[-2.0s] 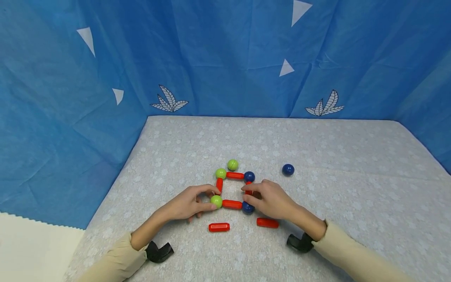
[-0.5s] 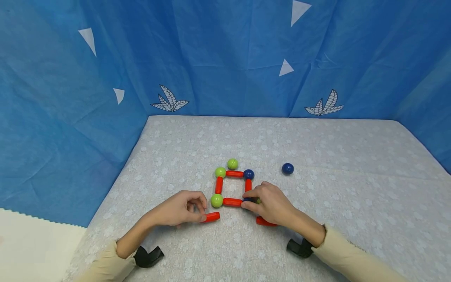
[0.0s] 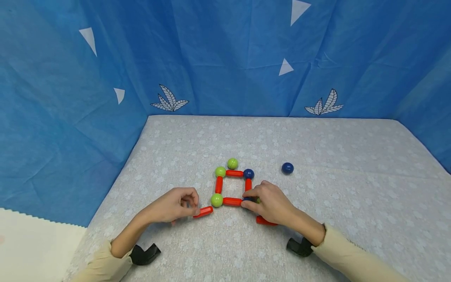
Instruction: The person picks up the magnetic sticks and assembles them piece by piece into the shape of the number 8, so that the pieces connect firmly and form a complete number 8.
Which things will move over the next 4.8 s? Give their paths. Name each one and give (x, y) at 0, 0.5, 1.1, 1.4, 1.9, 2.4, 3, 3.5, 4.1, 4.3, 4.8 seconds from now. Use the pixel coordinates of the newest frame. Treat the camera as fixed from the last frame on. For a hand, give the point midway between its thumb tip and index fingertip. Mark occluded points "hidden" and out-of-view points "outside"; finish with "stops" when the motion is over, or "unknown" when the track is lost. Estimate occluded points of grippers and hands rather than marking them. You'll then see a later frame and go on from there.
red magnetic stick: (203, 212) (205, 211) (215, 217) (214, 217) (215, 214) stops
green magnetic ball: (233, 164) (233, 164) (233, 164) (233, 164) (233, 164) (233, 164) (232, 165) (231, 165) (224, 162) (218, 166) (211, 193)
left hand: (196, 213) (203, 212) (217, 220) (217, 220) (213, 199) (227, 163) (234, 165) (232, 164) (224, 161) (218, 165) (211, 193)

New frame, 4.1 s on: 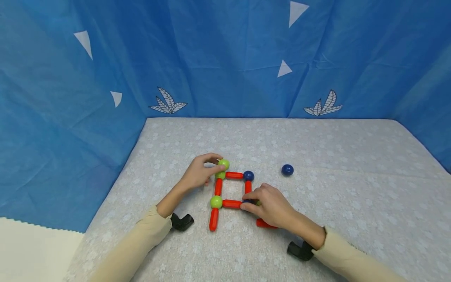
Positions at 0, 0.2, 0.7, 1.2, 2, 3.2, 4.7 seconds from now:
green magnetic ball: (223, 164) (217, 169) (211, 196) (210, 232) (214, 234) stops
red magnetic stick: (266, 224) (266, 224) (266, 224) (266, 224) (266, 224) (267, 224) (231, 235)
left hand: (224, 164) (217, 168) (210, 196) (211, 231) (216, 235) stops
right hand: (241, 206) (241, 204) (243, 202) (242, 202) (242, 202) (265, 221) (229, 239)

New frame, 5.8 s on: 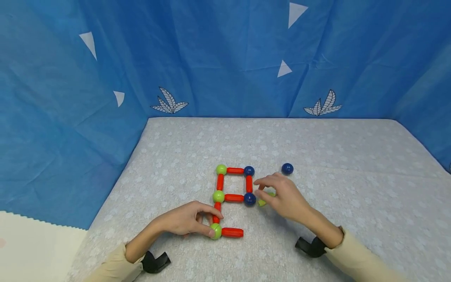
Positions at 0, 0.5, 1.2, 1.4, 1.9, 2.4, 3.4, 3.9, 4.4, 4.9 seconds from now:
dark blue magnetic ball: (288, 168) (288, 168) (287, 170) (287, 170) (284, 169) (273, 190) (253, 227) (251, 232) stops
right hand: (255, 192) (283, 168) (289, 169) (289, 169) (286, 170) (274, 192) (251, 230) (248, 233) (249, 233) (259, 203)

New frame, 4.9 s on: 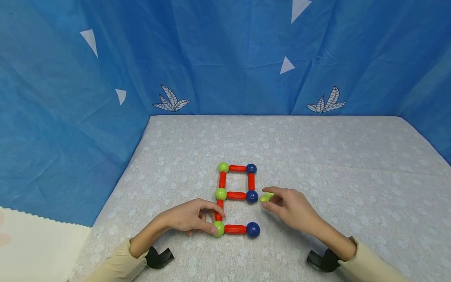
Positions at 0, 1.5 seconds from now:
lime green magnetic stick: (268, 197) (255, 211)
right hand: (262, 201) (251, 218)

